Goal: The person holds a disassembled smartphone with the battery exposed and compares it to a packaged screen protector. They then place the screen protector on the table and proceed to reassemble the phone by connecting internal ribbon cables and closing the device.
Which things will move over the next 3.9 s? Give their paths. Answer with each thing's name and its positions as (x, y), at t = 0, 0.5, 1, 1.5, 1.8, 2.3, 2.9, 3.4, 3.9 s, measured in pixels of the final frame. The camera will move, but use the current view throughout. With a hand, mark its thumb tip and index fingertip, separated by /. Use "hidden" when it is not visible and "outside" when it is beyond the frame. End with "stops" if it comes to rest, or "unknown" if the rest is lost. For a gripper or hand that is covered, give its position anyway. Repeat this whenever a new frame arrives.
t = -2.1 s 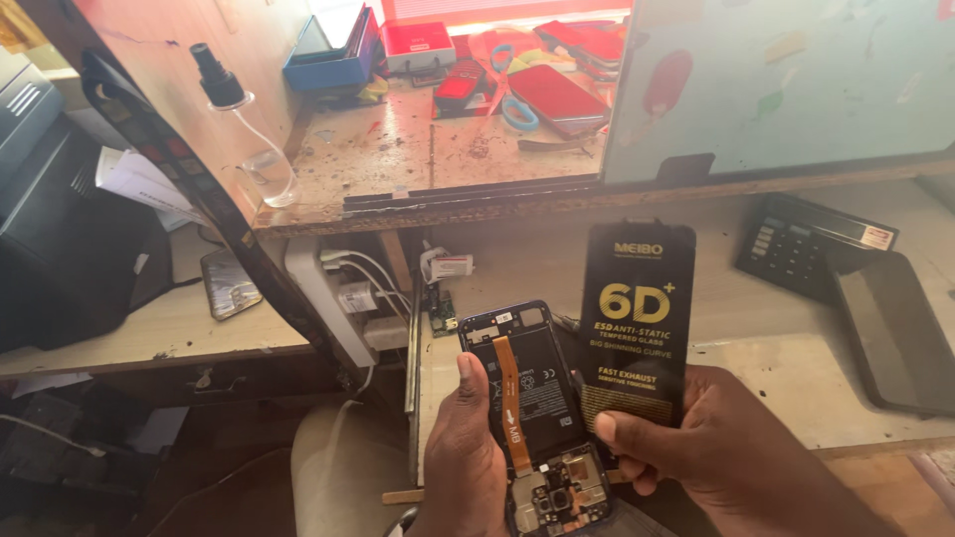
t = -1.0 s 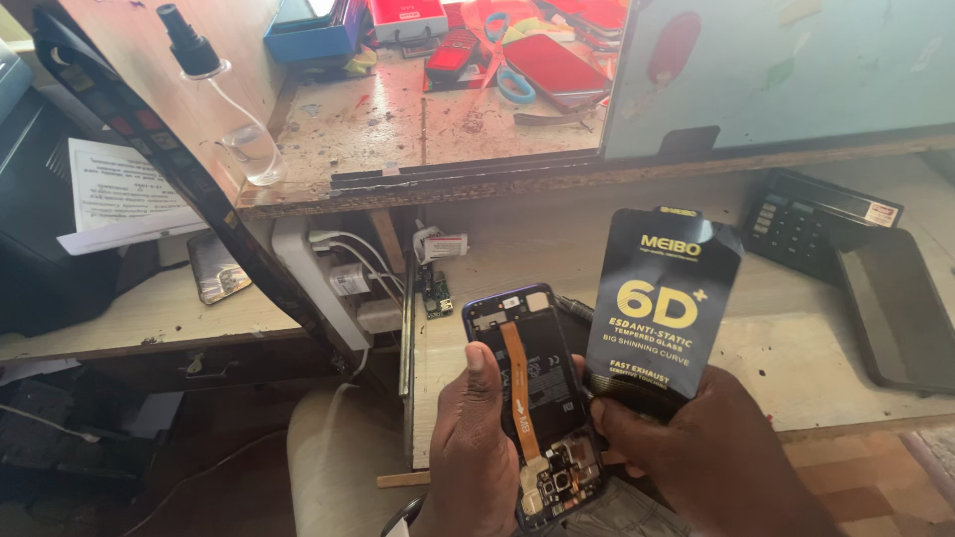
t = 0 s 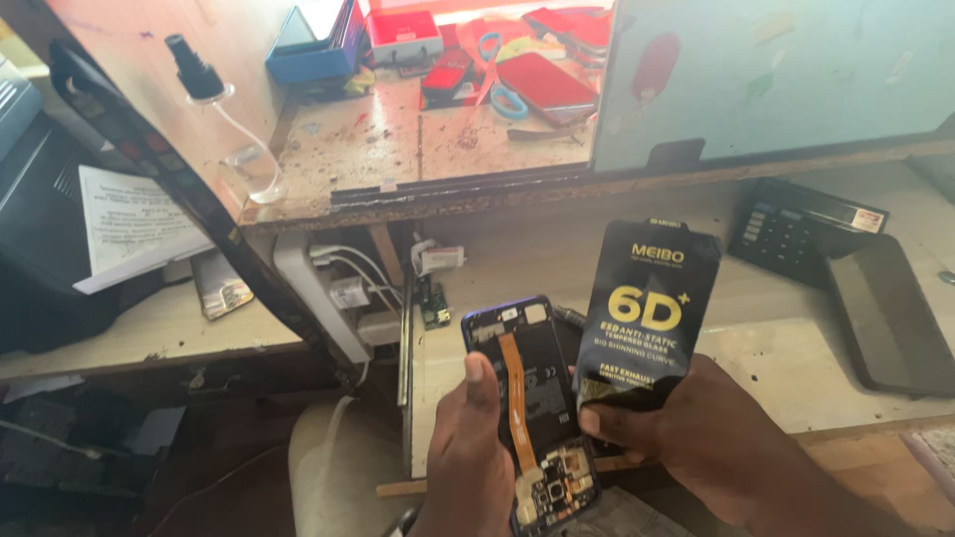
blue disassembled smartphone: (531, 415) (519, 408) (524, 412) (522, 409) (527, 410) (547, 404) (539, 413) (546, 418) (548, 413)
black 6D screen protector package: (646, 325) (646, 325) (665, 347) (662, 343) (661, 338) (666, 332) (639, 329) (633, 325) (634, 323)
black phone battery: (530, 389) (518, 383) (523, 387) (521, 383) (526, 383) (547, 378) (542, 385) (549, 390) (553, 388)
left hand: (463, 349)/(541, 360) (448, 348)/(536, 353) (446, 347)/(528, 353) (448, 344)/(528, 347) (458, 346)/(534, 349) (510, 345)/(490, 277) (509, 346)/(497, 295) (523, 355)/(506, 292) (521, 348)/(508, 293)
right hand: (583, 408)/(596, 398) (576, 420)/(591, 412) (591, 413)/(602, 415) (584, 408)/(595, 409) (583, 404)/(591, 403) (608, 399)/(610, 397) (587, 384)/(593, 402) (587, 379)/(593, 394) (599, 365)/(592, 359)

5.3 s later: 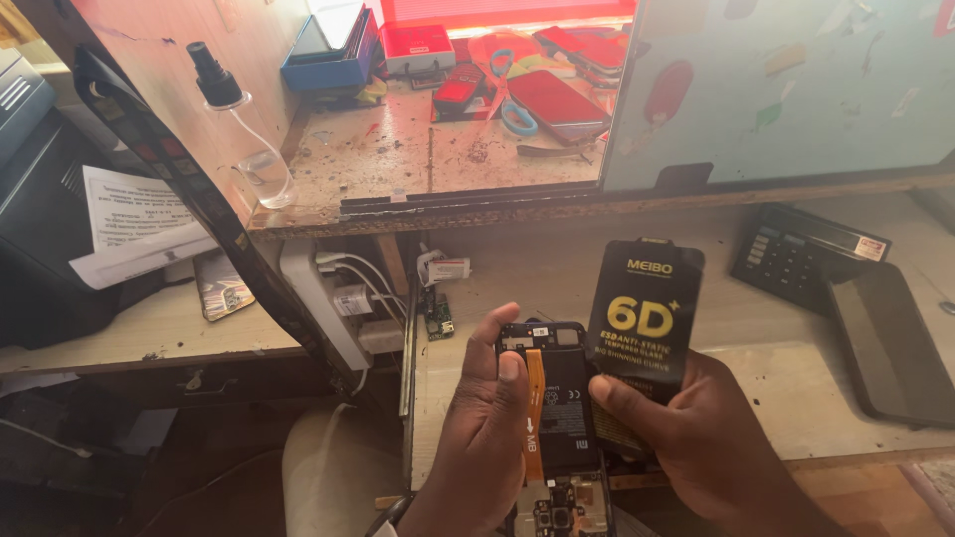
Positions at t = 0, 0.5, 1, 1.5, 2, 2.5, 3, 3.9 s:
blue disassembled smartphone: (555, 440) (543, 428) (543, 431) (540, 430) (534, 418) (529, 426) (534, 431) (561, 410)
black 6D screen protector package: (642, 340) (626, 340) (629, 341) (642, 351) (641, 353) (628, 369) (630, 372) (657, 374)
black phone battery: (558, 412) (544, 402) (545, 402) (542, 404) (534, 392) (529, 397) (534, 402) (567, 384)
left hand: (506, 362)/(523, 319) (474, 357)/(517, 324) (477, 346)/(529, 349) (486, 353)/(528, 354) (477, 346)/(511, 346) (463, 341)/(510, 340) (466, 348)/(529, 309) (523, 313)/(599, 311)
right hand: (600, 382)/(598, 395) (589, 365)/(595, 415) (591, 371)/(594, 407) (592, 409)/(597, 414) (600, 409)/(598, 419) (594, 411)/(586, 413) (603, 411)/(587, 414) (627, 412)/(604, 404)

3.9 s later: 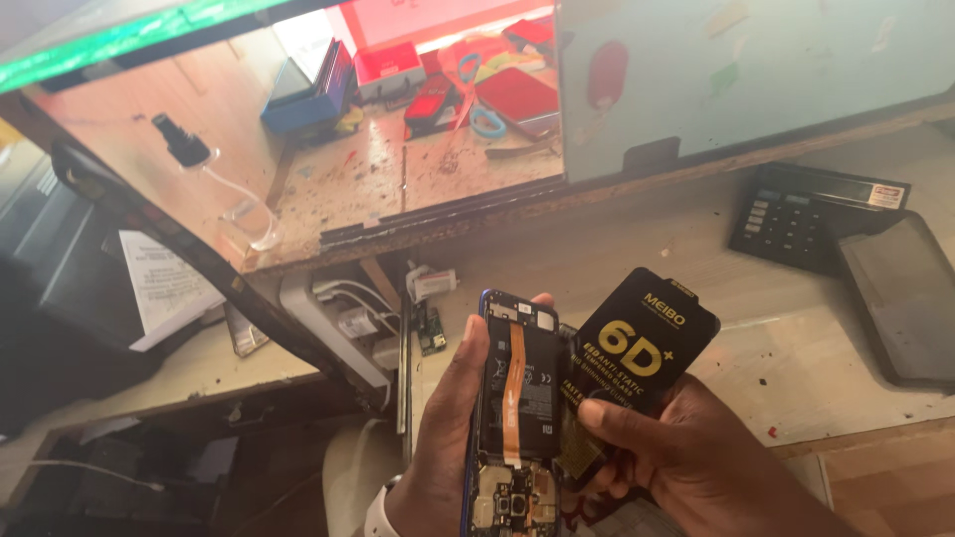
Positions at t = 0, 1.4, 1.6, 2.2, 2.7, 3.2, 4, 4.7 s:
blue disassembled smartphone: (518, 418) (535, 425) (525, 425) (517, 418) (513, 412) (491, 401) (522, 359) (525, 369)
black 6D screen protector package: (628, 365) (657, 365) (651, 363) (636, 342) (610, 324) (742, 268) (775, 284) (775, 284)
black phone battery: (522, 391) (534, 393) (527, 398) (518, 402) (516, 394) (495, 379) (532, 325) (535, 333)
left hand: (468, 326)/(552, 311) (478, 326)/(550, 339) (478, 338)/(561, 342) (497, 336)/(557, 346) (498, 316)/(541, 352) (472, 316)/(514, 328) (503, 273)/(546, 288) (505, 284)/(554, 306)
right hand: (596, 410)/(582, 400) (605, 396)/(585, 386) (597, 401)/(583, 375) (634, 384)/(627, 346) (627, 333)/(626, 296) (688, 301)/(738, 236) (522, 339)/(545, 318) (522, 337)/(535, 318)

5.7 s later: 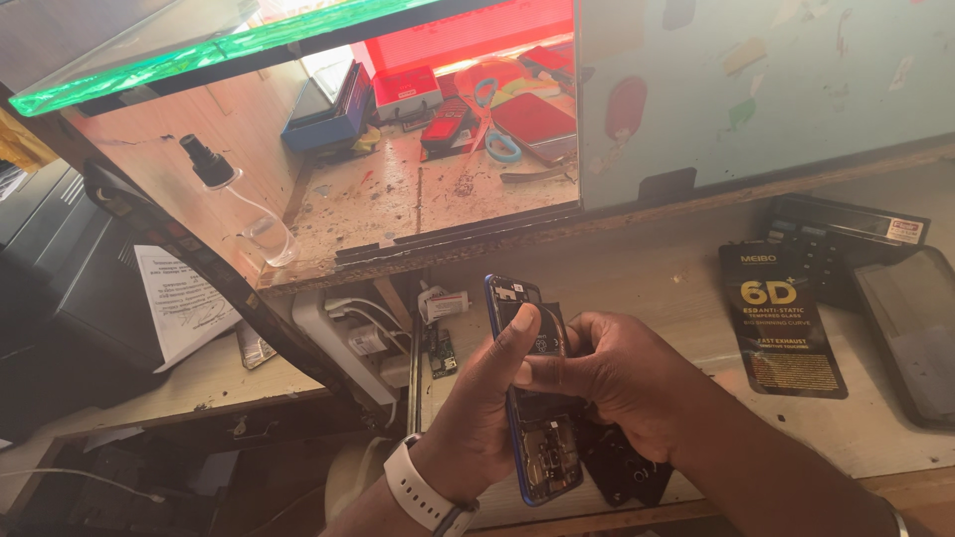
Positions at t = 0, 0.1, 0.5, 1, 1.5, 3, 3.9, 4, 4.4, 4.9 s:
blue disassembled smartphone: (533, 392) (533, 392) (534, 393) (531, 394) (533, 393) (482, 371) (508, 415) (508, 415) (520, 418) (518, 348)
black phone battery: (546, 358) (546, 356) (548, 357) (550, 359) (554, 356) (607, 317) hidden hidden hidden hidden
left hand: (516, 311)/(569, 338) (515, 312)/(568, 338) (514, 310)/(568, 342) (515, 314)/(572, 341) (517, 312)/(576, 336) (431, 285)/(508, 305) (482, 293)/(574, 326) (484, 297)/(578, 331) (490, 303)/(579, 352) (423, 287)/(542, 309)
right hand: (528, 359)/(543, 356) (528, 359)/(545, 356) (527, 361)/(542, 357) (526, 361)/(535, 363) (529, 362)/(530, 359) (602, 296)/(604, 288) (549, 378)/(527, 337) (556, 347)/(540, 319) (560, 396)/(559, 354) (584, 314)/(576, 286)

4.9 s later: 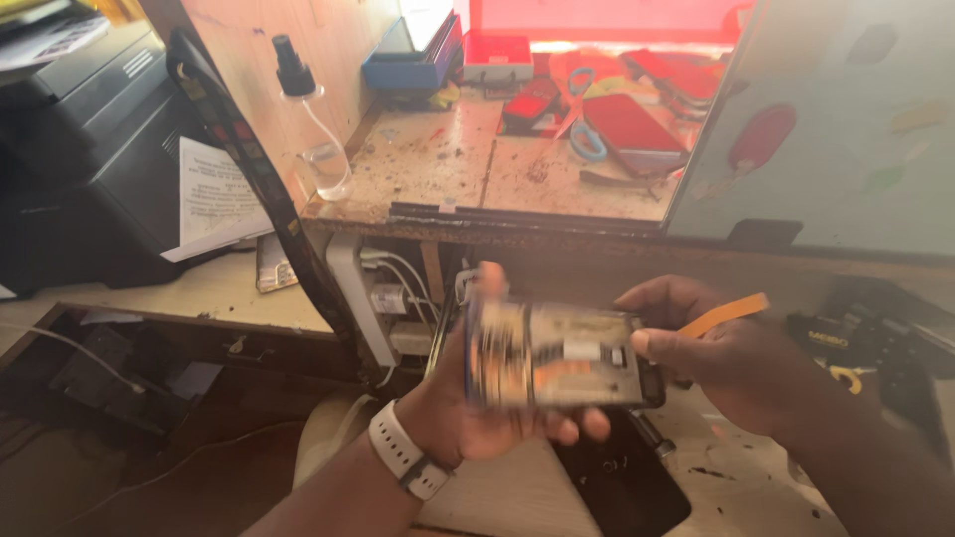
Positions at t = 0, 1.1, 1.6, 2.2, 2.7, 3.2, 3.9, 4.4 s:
blue disassembled smartphone: (561, 357) (585, 399) (589, 407) (592, 401) (536, 325) (527, 320) (564, 323) (594, 301)
left hand: (482, 264)/(610, 326) (588, 391)/(617, 329) (595, 396)/(618, 334) (582, 353)/(610, 367) (486, 286)/(547, 280) (478, 284)/(529, 295) (550, 305)/(534, 250) (564, 317)/(505, 245)
right hand: (641, 342)/(636, 309) (597, 376)/(594, 315) (604, 379)/(611, 329) (615, 373)/(612, 357) (686, 287)/(665, 299) (617, 417)/(612, 352) (615, 389)/(612, 362) (695, 350)/(633, 349)

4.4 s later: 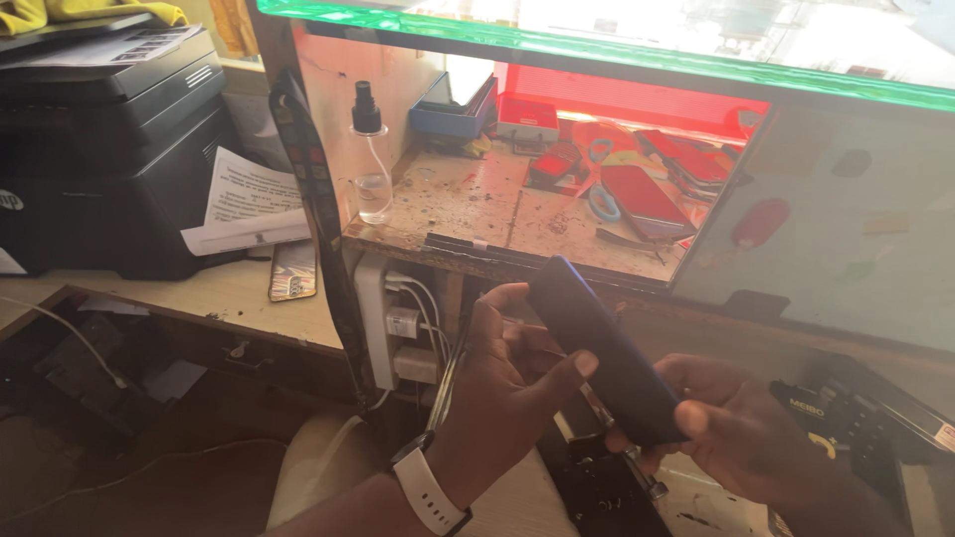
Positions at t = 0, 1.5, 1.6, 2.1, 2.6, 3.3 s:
blue disassembled smartphone: (609, 352) (593, 368) (591, 367) (566, 374) (589, 384) (605, 401)
left hand: (586, 361)/(534, 291) (548, 332)/(546, 307) (542, 325)/(557, 305) (526, 331)/(611, 362) (552, 374)/(592, 348) (570, 385)/(609, 366)
right hand: (696, 407)/(635, 401) (667, 407)/(625, 415) (651, 410)/(618, 419) (599, 433)/(599, 415) (635, 392)/(656, 316) (645, 402)/(669, 356)

